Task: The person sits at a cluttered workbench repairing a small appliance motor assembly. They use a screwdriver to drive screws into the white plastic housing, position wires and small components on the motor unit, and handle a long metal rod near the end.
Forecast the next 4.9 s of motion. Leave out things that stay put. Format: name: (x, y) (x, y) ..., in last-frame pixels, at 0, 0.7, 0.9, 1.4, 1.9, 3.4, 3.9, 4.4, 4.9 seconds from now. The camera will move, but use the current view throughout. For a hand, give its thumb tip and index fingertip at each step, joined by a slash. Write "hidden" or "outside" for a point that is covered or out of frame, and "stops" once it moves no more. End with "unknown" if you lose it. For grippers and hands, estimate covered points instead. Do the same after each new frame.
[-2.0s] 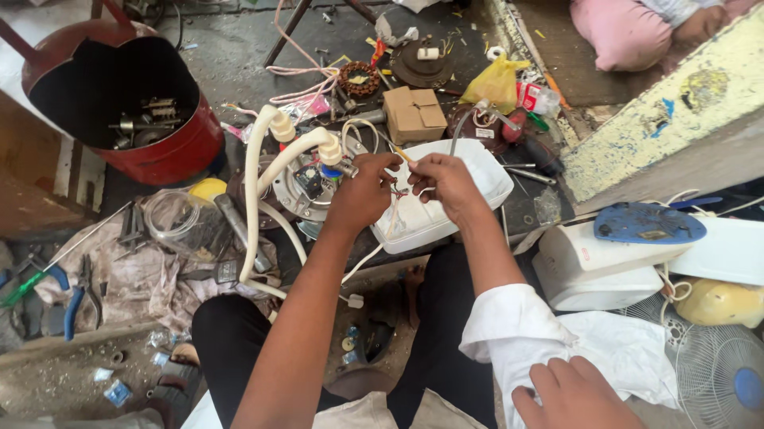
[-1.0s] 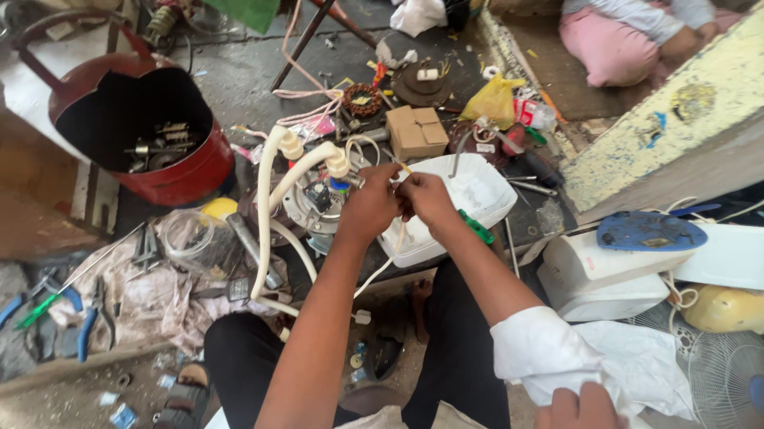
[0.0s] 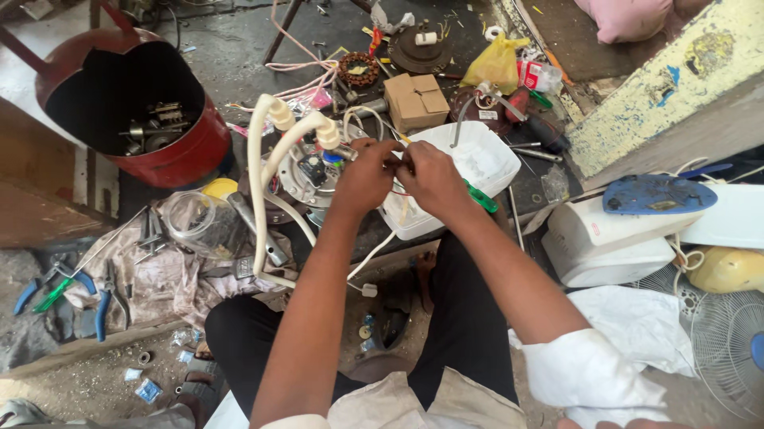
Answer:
left hand: (390, 168)/(399, 143) (393, 171)/(403, 148) (402, 174)/(406, 148) (403, 170)/(413, 137) (396, 168)/(404, 132) (398, 234)/(407, 216) (365, 272)/(365, 261) (348, 313)/(346, 304) (351, 336)/(351, 326)
right hand: (402, 168)/(411, 163) (408, 167)/(408, 177) (410, 163)/(412, 172) (412, 175)/(414, 173) (422, 159)/(425, 164) (446, 257)/(451, 256) (432, 267)/(440, 267) (414, 272)/(421, 268) (417, 274)/(422, 266)

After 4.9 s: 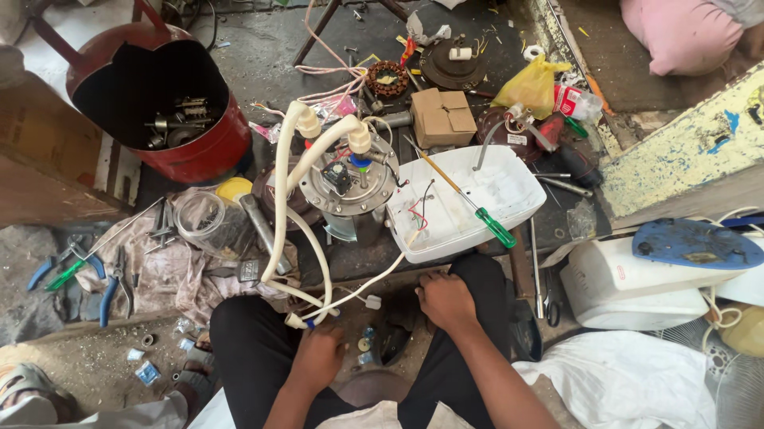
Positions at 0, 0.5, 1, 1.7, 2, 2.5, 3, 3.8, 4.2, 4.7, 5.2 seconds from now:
long metal T-handle socket wrench: (534, 250) (534, 250) (534, 250) (534, 250) (534, 250) (535, 253) (543, 243) (587, 222) (586, 242) (575, 233) (603, 259)
left hand: (345, 345)/(347, 335) (356, 344)/(358, 330) (359, 338)/(356, 328) (392, 279)/(380, 265) (379, 319)/(367, 296) (301, 337)/(290, 322) (338, 271)/(328, 253) (349, 257)/(343, 249) (286, 312)/(279, 302) (293, 324)/(275, 303) (359, 184)/(307, 160)
right hand: (418, 292)/(425, 284) (420, 288)/(428, 283) (422, 289)/(428, 282) (418, 282)/(427, 283) (422, 282)/(431, 283) (543, 272)/(568, 268) (541, 273)/(550, 274) (454, 377)/(468, 358) (503, 294)/(512, 321) (500, 288)/(509, 315) (507, 300)/(515, 325)

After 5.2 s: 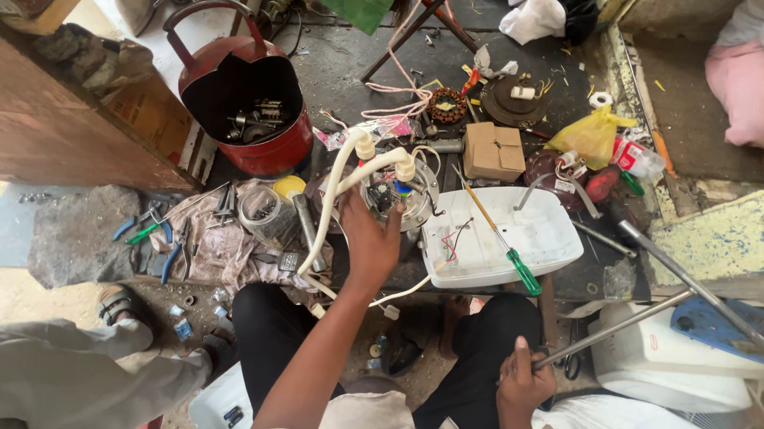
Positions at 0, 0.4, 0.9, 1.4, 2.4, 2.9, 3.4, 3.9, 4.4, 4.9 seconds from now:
long metal T-handle socket wrench: (628, 322) (616, 307) (602, 301) (602, 290) (601, 286) (600, 280) (597, 280) stops
left hand: (400, 205)/(359, 175) (390, 204)/(368, 173) (380, 225)/(380, 196) (378, 233)/(388, 206) (380, 221)/(391, 198) (385, 214)/(394, 201) (390, 213)/(392, 200) (396, 217)/(398, 205) (392, 226)/(401, 212) (427, 260)/(424, 254)
right hand: (521, 340)/(524, 366) (512, 338)/(513, 359) (515, 331)/(513, 339) (507, 344)/(494, 340) (514, 333)/(518, 354) (511, 329)/(519, 352) (511, 327)/(517, 349) stops

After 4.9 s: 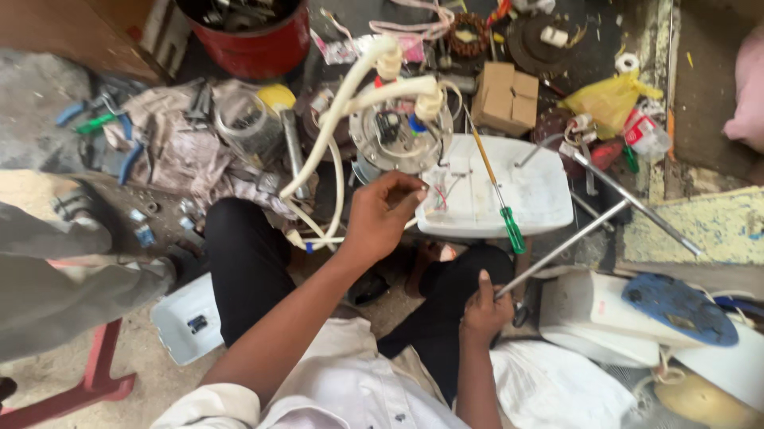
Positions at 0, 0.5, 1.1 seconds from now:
left hand: (418, 199)/(416, 192) (448, 215)/(446, 212) (461, 276)/(481, 246)

